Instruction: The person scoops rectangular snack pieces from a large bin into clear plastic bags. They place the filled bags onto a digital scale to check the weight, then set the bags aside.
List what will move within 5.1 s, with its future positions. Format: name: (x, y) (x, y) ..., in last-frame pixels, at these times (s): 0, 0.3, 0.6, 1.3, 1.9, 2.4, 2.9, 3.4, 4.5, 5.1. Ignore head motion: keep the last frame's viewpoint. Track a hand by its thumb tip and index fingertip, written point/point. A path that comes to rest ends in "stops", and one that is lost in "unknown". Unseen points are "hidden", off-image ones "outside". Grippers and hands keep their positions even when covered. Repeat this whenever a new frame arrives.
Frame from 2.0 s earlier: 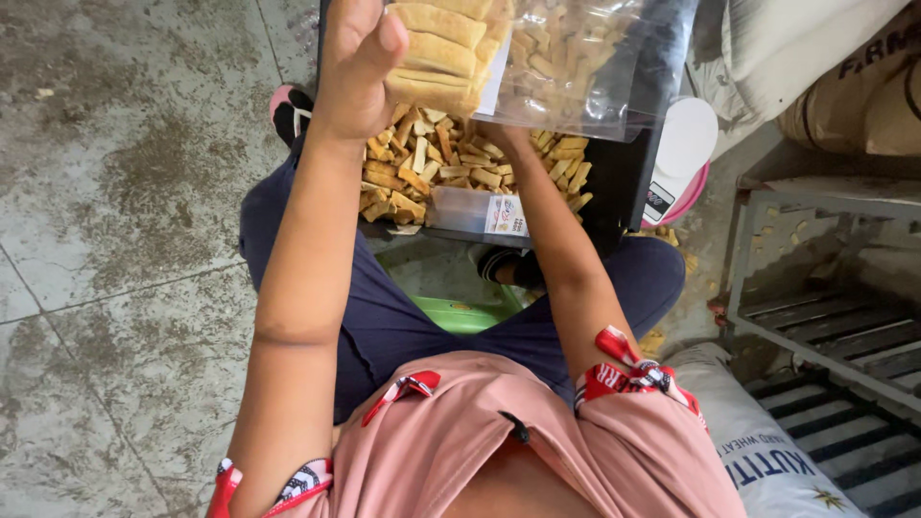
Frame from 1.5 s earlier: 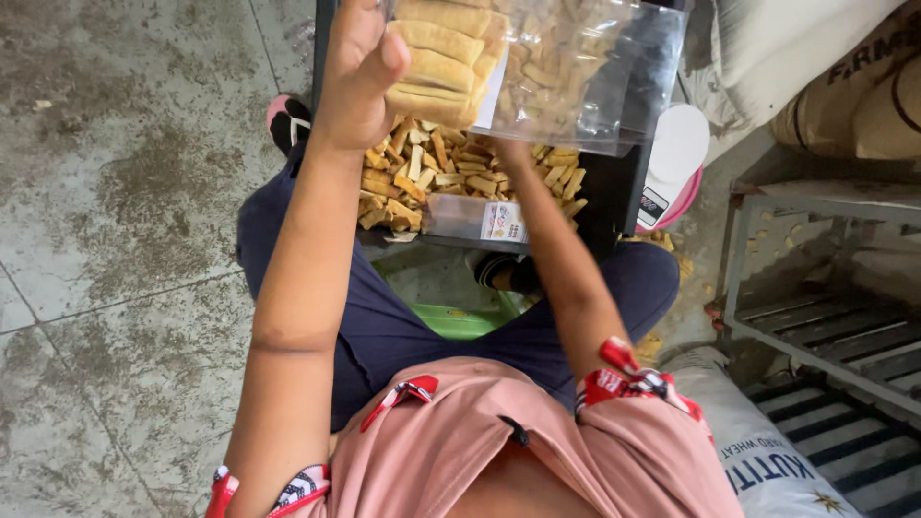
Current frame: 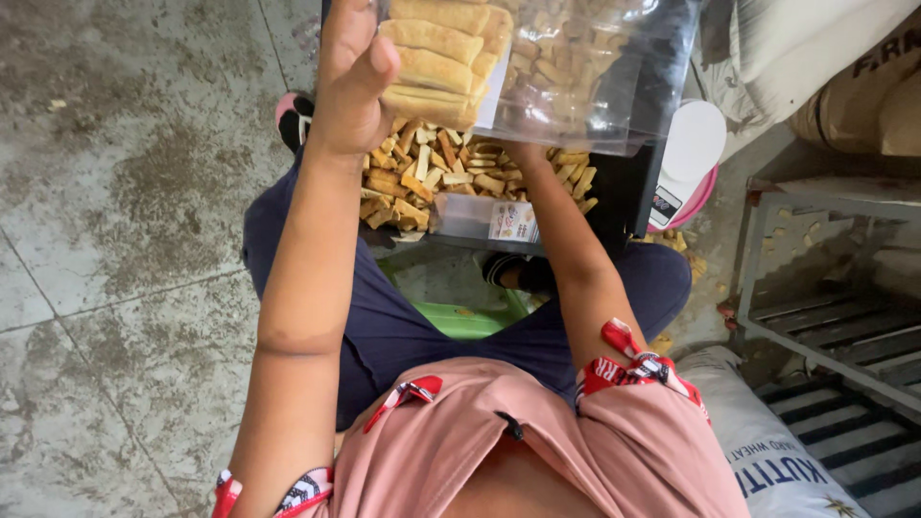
clear plastic bag of stacked snack sticks: (501, 69) (495, 73) (515, 82) (502, 152) (511, 153) (532, 190) (541, 197) (535, 184) (533, 193) (522, 192)
handful of snack sticks: hidden hidden (692, 130) (534, 180) (549, 189) (542, 231) (545, 248) (550, 208) (538, 213) (527, 202)
left hand: (379, 70)/outside (365, 61)/outside (348, 40)/outside (359, 118)/(438, 9) (371, 114)/(448, 12) (396, 139)/(484, 41) (446, 188)/(490, 68) (425, 146)/(478, 48) (428, 161)/(483, 98) (432, 171)/(494, 87)
right hand: (494, 109)/(514, 81) (515, 124)/(523, 113) (661, 145)/(678, 87) (506, 223)/(545, 139) (589, 190)/(606, 167) (568, 188)/(551, 171) (545, 192)/(525, 160) (586, 225)/(596, 195) (559, 233)/(575, 217) (555, 238)/(545, 196)

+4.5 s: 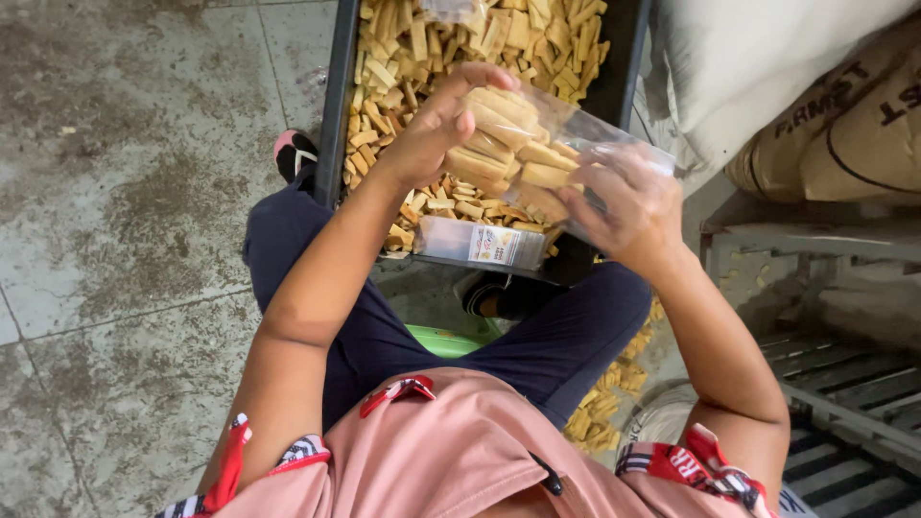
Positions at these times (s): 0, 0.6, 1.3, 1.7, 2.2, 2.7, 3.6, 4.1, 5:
clear plastic bag of stacked snack sticks: (544, 155) (535, 156) (546, 165) (544, 156) (558, 175) (557, 159) (555, 167) (546, 167) (548, 175)
handful of snack sticks: (547, 176) (537, 167) (540, 189) (551, 177) (549, 203) (557, 185) (551, 200) (540, 200) (536, 207)
left hand: (465, 120)/(504, 85) (469, 127)/(513, 78) (458, 127)/(510, 81) (454, 124)/(504, 68) (472, 145)/(522, 83) (472, 121)/(513, 83) (477, 141)/(516, 110) (478, 135)/(511, 110) (468, 125)/(517, 107)
right hand: (563, 194)/(578, 175) (561, 195)/(551, 163) (550, 185)/(555, 155) (585, 154)/(601, 136) (569, 152)/(562, 127) (590, 181)/(606, 166) (572, 153)/(567, 140) (556, 200)/(570, 186) (555, 190)/(538, 166)

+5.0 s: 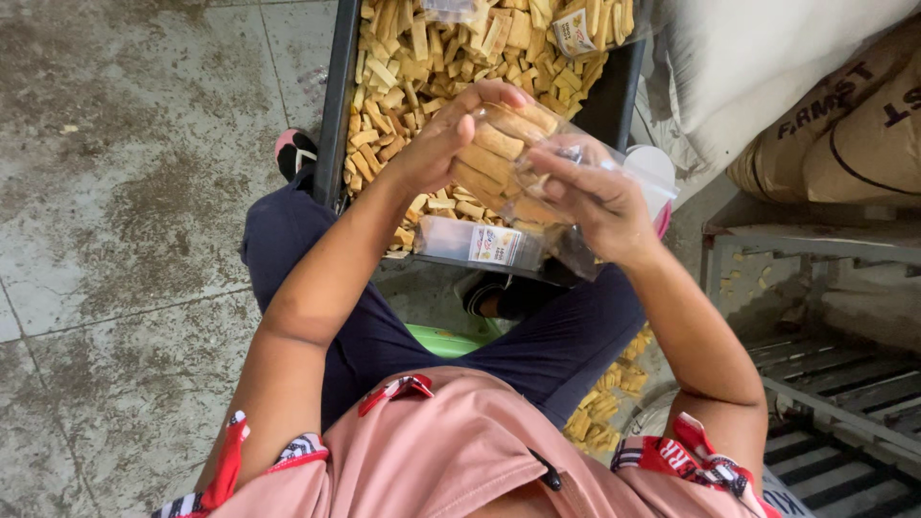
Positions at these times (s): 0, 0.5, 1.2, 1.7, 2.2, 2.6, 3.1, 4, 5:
clear plastic bag of stacked snack sticks: (547, 173) (521, 114) (489, 112) (479, 109) (488, 120) (488, 111) (482, 109) (470, 105) (419, 80)
labeled clear bag of snack pieces: (591, 24) (639, 137) (670, 209) (652, 169) (651, 165) (657, 168) (658, 170) (653, 175) (658, 246)
left hand: (465, 122)/(515, 103) (396, 73)/(459, 60) (373, 53)/(432, 55) (357, 51)/(415, 59) (374, 56)/(436, 59) (371, 53)/(432, 55) (362, 51)/(426, 52) (342, 42)/(407, 50) (346, 39)/(396, 35)
right hand: (554, 188)/(537, 163) (668, 85)/(667, 82) (722, 175)/(725, 183) (684, 203)/(694, 190) (689, 195)/(709, 174) (685, 206)/(706, 187) (513, 182)/(518, 179) (730, 187)/(740, 177) (712, 285)/(708, 291)

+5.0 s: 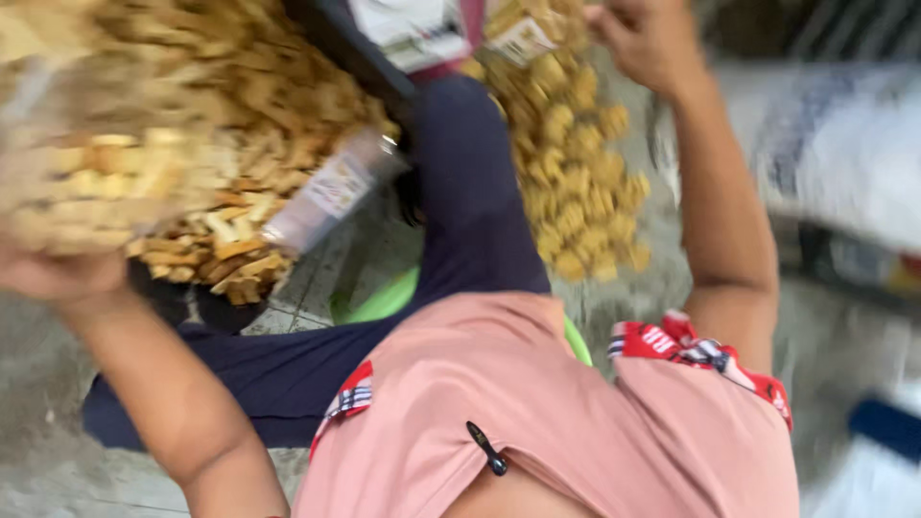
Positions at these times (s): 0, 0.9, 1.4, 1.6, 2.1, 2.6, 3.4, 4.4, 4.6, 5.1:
clear plastic bag of stacked snack sticks: (94, 165) (140, 219) (177, 221) (234, 183) (423, 140) (364, 146) (366, 163) (356, 156) (356, 155) (365, 157)
labeled clear bag of snack pieces: (530, 26) (669, 137) (630, 135) hidden hidden hidden hidden hidden hidden hidden
left hand: outside/(9, 160) outside/(41, 210) (52, 272)/(87, 220) (74, 222)/(142, 176) (303, 127)/(348, 84) (250, 140)/(305, 93) (248, 131)/(314, 92) (222, 141)/(291, 96) (218, 138)/(291, 89) (211, 136)/(302, 81)
right hand: (601, 21)/(607, 28) (699, 137)/(696, 147) (628, 136)/(633, 128) (652, 122)/(666, 107) (451, 154)/(424, 120) (411, 149)/(398, 142) (388, 189)/(363, 180) (396, 164)/(391, 154) (390, 153)/(382, 139) (394, 172)/(386, 151)

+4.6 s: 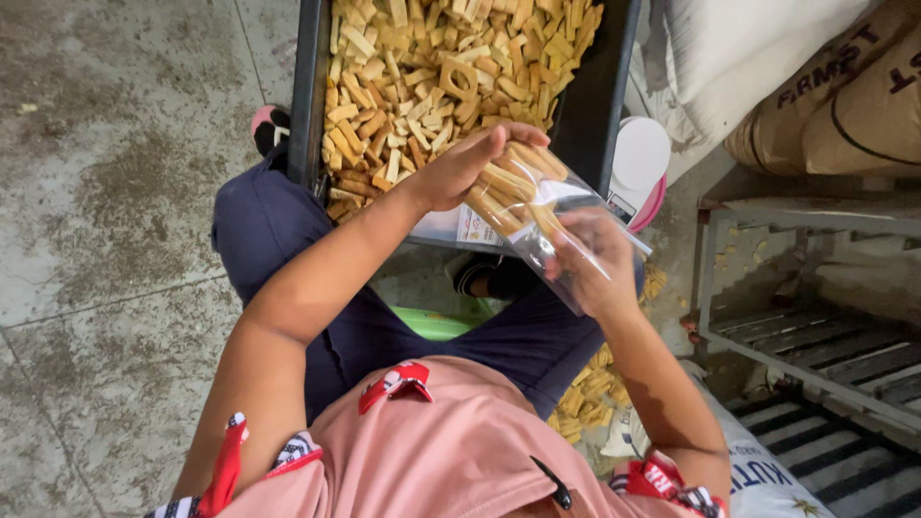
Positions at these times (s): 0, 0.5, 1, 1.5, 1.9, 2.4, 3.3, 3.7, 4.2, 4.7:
clear plastic bag of stacked snack sticks: (544, 216) (543, 221) (539, 238) (491, 94) (496, 78) (508, 124) (504, 157) (515, 182) (514, 195) (522, 212)
single snack stick: hidden hidden hidden hidden hidden (642, 193) (563, 200) (523, 191) (523, 202) (509, 206)
left hand: (496, 130)/(542, 143) (492, 125)/(553, 146) (503, 182)/(547, 158) (412, 78)/(437, 16) (376, 10)/outside (410, 43)/(475, 32) (423, 80)/(497, 65) (435, 95)/(520, 90) (476, 125)/(531, 108) (446, 95)/(538, 117)
right hand: (563, 234)/(562, 221) (544, 245)/(546, 226) (505, 245)/(516, 241) (661, 110)/(657, 111) (537, 122)/(538, 122) (635, 216)/(649, 206) (591, 216)/(577, 192) (559, 219)/(547, 204) (561, 221)/(545, 215) (521, 226)/(522, 208)

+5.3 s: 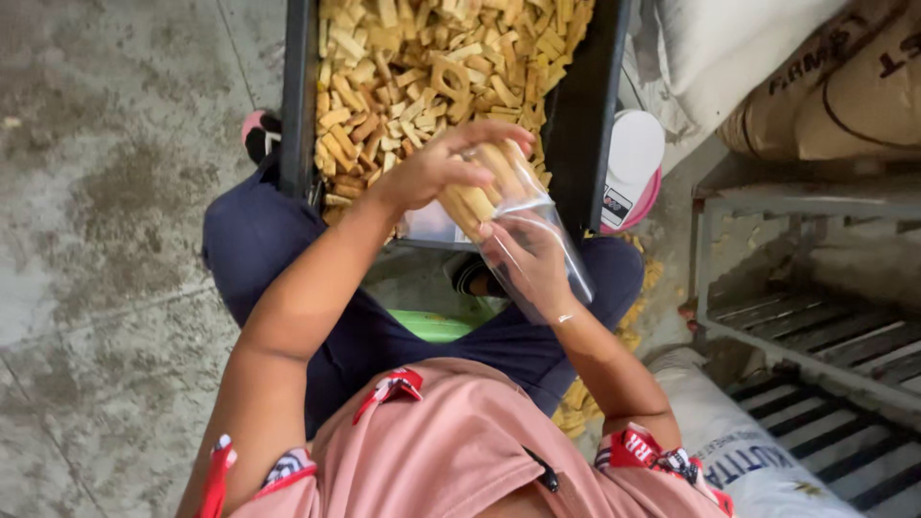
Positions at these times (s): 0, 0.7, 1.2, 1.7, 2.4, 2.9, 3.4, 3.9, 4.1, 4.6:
clear plastic bag of stacked snack sticks: (511, 219) (491, 86) (489, 75) (491, 112) (502, 175) (503, 187) (517, 128) (409, 69) (409, 72) (419, 72)
left hand: (487, 179)/(527, 135) (384, 63)/(428, 11) (384, 51)/(426, 13) (417, 77)/(445, 19) (447, 137)/(496, 68) (459, 129)/(503, 97) (436, 87)/(465, 57) (329, 31)/(374, 21) (338, 36)/(377, 26) (340, 37)/(377, 27)
right hand: (490, 226)/(485, 232) (521, 104)/(513, 110) (518, 103)/(518, 95) (551, 143)/(561, 116) (532, 200)/(523, 185) (501, 207)/(499, 208) (535, 160)/(526, 134) (458, 183)/(464, 171) (491, 148)/(498, 134) (489, 181)/(481, 158)

